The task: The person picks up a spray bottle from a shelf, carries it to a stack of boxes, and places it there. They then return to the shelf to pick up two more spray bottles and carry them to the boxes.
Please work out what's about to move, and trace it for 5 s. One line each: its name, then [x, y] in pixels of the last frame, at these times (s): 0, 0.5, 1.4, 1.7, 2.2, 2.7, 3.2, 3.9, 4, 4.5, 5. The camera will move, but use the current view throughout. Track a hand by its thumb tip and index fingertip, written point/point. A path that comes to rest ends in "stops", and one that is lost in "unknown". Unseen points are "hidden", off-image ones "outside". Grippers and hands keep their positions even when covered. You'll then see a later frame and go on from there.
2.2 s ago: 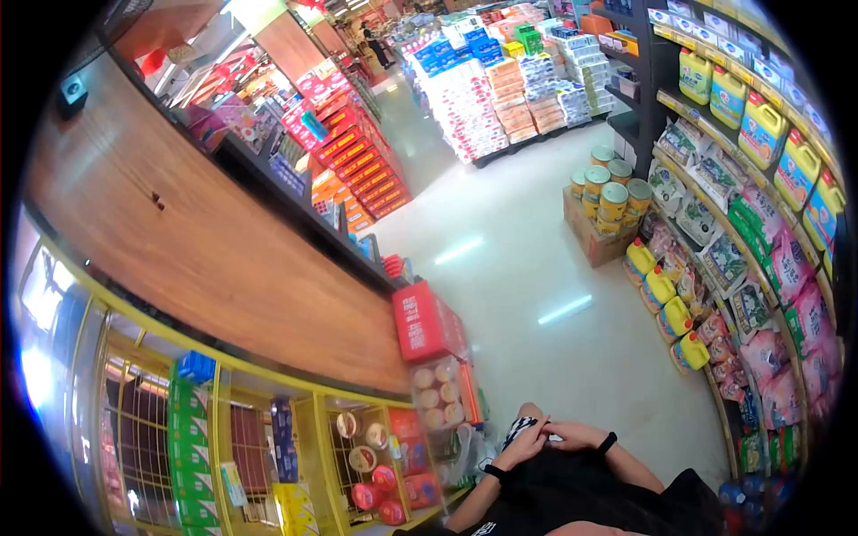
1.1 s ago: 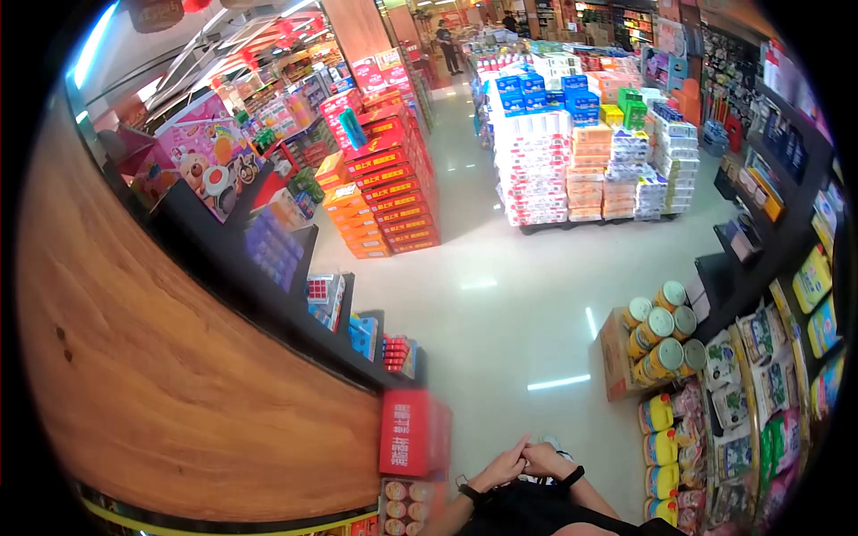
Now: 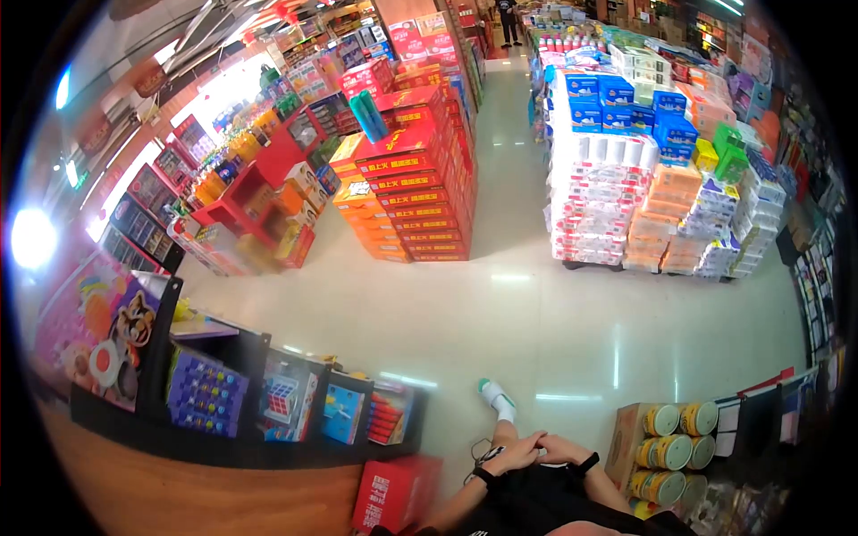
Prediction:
left hand: [534, 445]/[545, 427] [484, 348]/[490, 336] [428, 250]/[434, 242] [412, 225]/[417, 220] [367, 173]/[366, 168] [374, 153]/[368, 146] [377, 141]/[378, 137] [378, 153]/[376, 147] stops
right hand: [530, 457]/[527, 446] [480, 357]/[479, 349] [437, 233]/[434, 237] [427, 203]/[429, 207] [386, 159]/[386, 160] [381, 151]/[390, 146] [378, 146]/[388, 140] [376, 152]/[375, 147] [367, 145]/[367, 140] [368, 155]/[370, 151] [364, 154]/[366, 147]

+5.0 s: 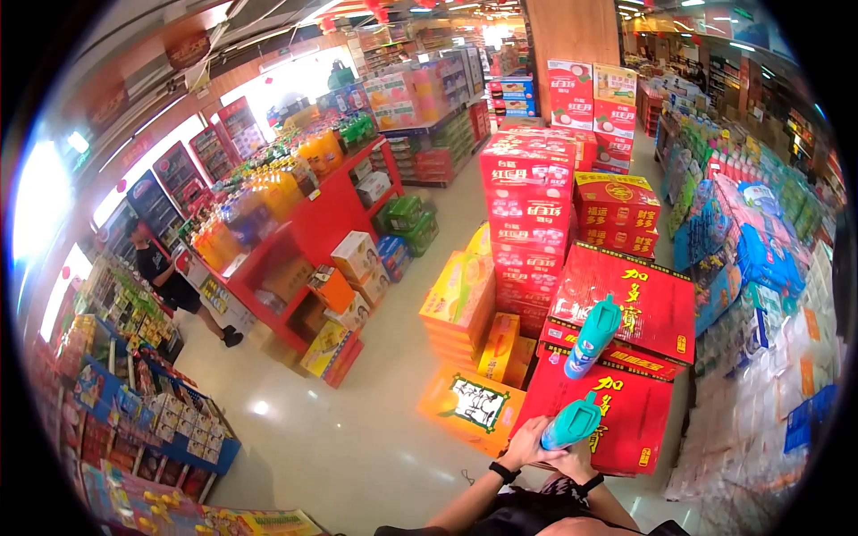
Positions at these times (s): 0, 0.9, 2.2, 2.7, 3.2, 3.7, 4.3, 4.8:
blue spray can with teal cap: [571, 425] [569, 425] [577, 452] [615, 524] outside outside hidden hidden
left hand: [565, 449]/[554, 417] [564, 451]/[558, 413] [573, 471]/[572, 432] [589, 528]/[605, 496] outside outside outside outside
right hand: [541, 446]/[552, 430] [540, 449]/[551, 429] [550, 461]/[560, 445] [572, 529]/[598, 503] outside outside outside outside

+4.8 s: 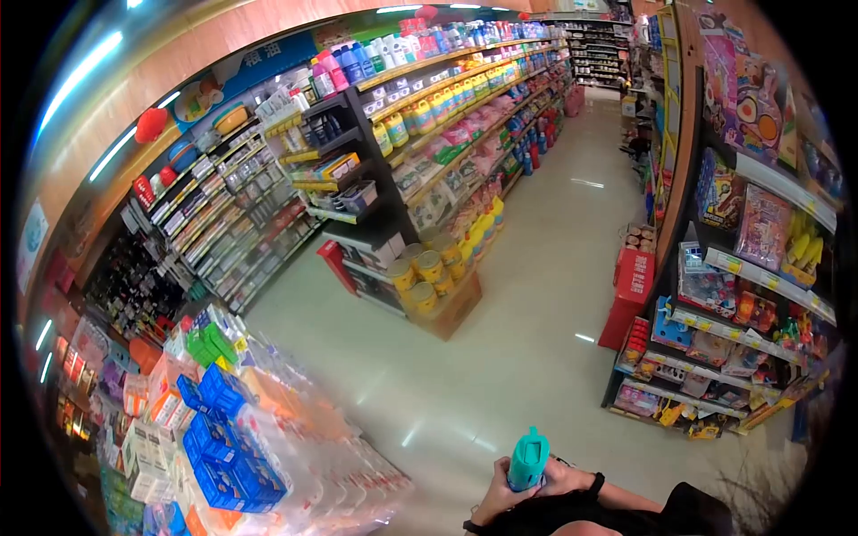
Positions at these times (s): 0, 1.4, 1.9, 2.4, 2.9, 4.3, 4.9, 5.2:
blue spray can with teal cap: [528, 461] [547, 316] [528, 255] [518, 238] [537, 189] [587, 139] [618, 132] [632, 133]
left hand: [537, 485]/[511, 454] [558, 336]/[553, 320] [530, 265]/[527, 254] [520, 243]/[521, 237] [540, 199]/[540, 193] [586, 144]/[586, 143] [612, 135]/[614, 136] [626, 133]/[630, 139]
right hand: [530, 493]/[519, 459] [548, 339]/[552, 309] [519, 273]/[523, 256] [516, 253]/[521, 239] [534, 194]/[539, 184] [578, 141]/[590, 136] [612, 129]/[623, 132] [625, 128]/[638, 132]

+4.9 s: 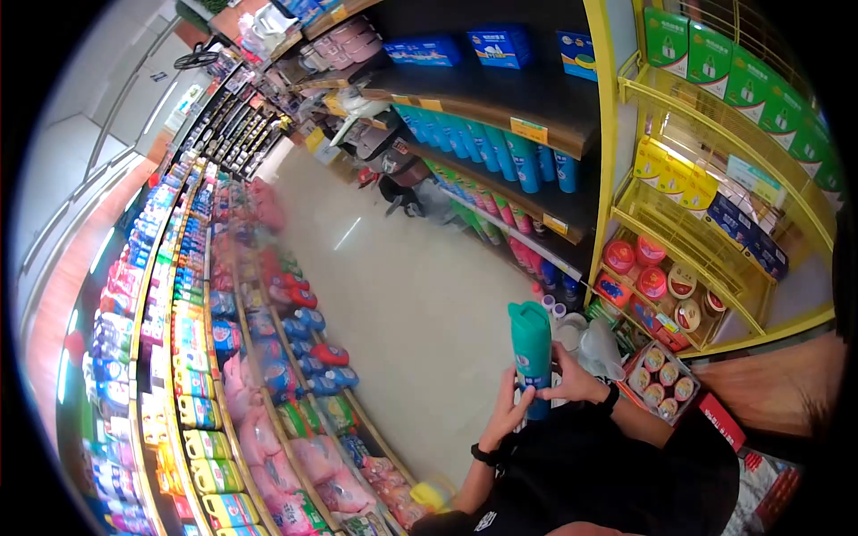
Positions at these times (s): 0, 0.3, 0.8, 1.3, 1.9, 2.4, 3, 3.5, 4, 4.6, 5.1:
blue spray can with teal cap: [532, 356] [543, 306] [559, 243] [565, 206] [581, 199] hidden hidden hidden hidden hidden hidden
left hand: [536, 387]/[522, 364] [535, 325]/[534, 309] [552, 282]/[549, 245] [552, 243]/[552, 211] [576, 231]/[582, 196] [577, 221]/[587, 194] [555, 237]/[564, 228] [544, 307]/[558, 307] [560, 366]/[571, 370] [567, 463]/[573, 466] [569, 493]/[572, 497]
right hand: [539, 394]/[540, 343] [539, 330]/[551, 284] [545, 245]/[564, 231] [553, 189]/[572, 185] [595, 191]/[601, 188] [595, 195]/[605, 193] [552, 213]/[560, 212] [544, 302]/[546, 299] [563, 366]/[564, 361] [566, 469]/[571, 465] [564, 497]/[573, 493]

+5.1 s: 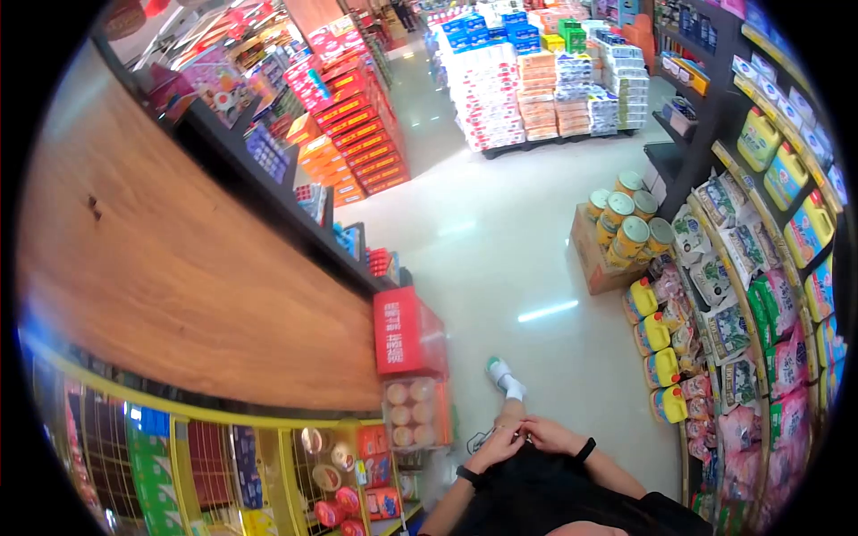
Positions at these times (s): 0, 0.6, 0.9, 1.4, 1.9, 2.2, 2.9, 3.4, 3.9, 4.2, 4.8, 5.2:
left hand: [523, 432]/[525, 422] [502, 330]/[507, 322] [496, 308]/[500, 305] [496, 258]/[499, 254] [508, 200]/[509, 203] [506, 200]/[506, 205] [459, 149]/[460, 154] [441, 146]/[445, 152] [420, 130]/[423, 135] [415, 128]/[416, 133] [405, 130]/[406, 134] [374, 128]/[376, 129]
right hand: [529, 432]/[520, 429] [510, 332]/[498, 327] [504, 310]/[492, 306] [501, 257]/[492, 256] [512, 204]/[507, 207] [508, 197]/[503, 200] [460, 150]/[458, 154] [442, 152]/[443, 156] [422, 129]/[420, 133] [416, 127]/[413, 130] [403, 125]/[400, 127] [376, 119]/[374, 122]

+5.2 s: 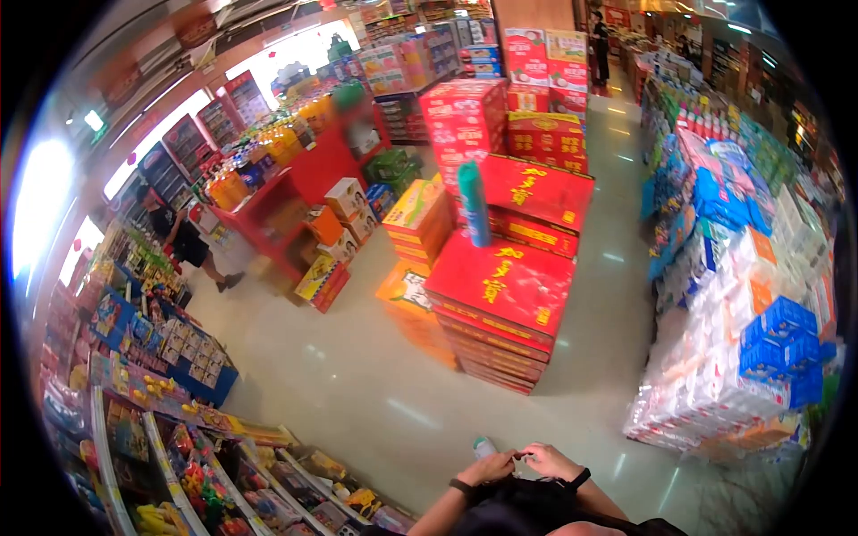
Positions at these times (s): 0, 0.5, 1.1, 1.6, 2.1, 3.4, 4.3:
blue spray can with teal cap: [473, 205] [473, 205] [473, 205] [484, 211] [489, 217] [455, 247] [447, 254]
left hand: [512, 459]/[516, 452] [460, 381]/[461, 370] [433, 287]/[429, 278] [470, 257]/[468, 229] [480, 262]/[490, 232] [446, 291]/[461, 258] [446, 290]/[458, 266]
right hand: [526, 459]/[520, 453] [512, 346]/[510, 329] [495, 250]/[509, 239] [475, 249]/[492, 230] [474, 248]/[484, 234] [449, 287]/[463, 267] [442, 284]/[454, 274]

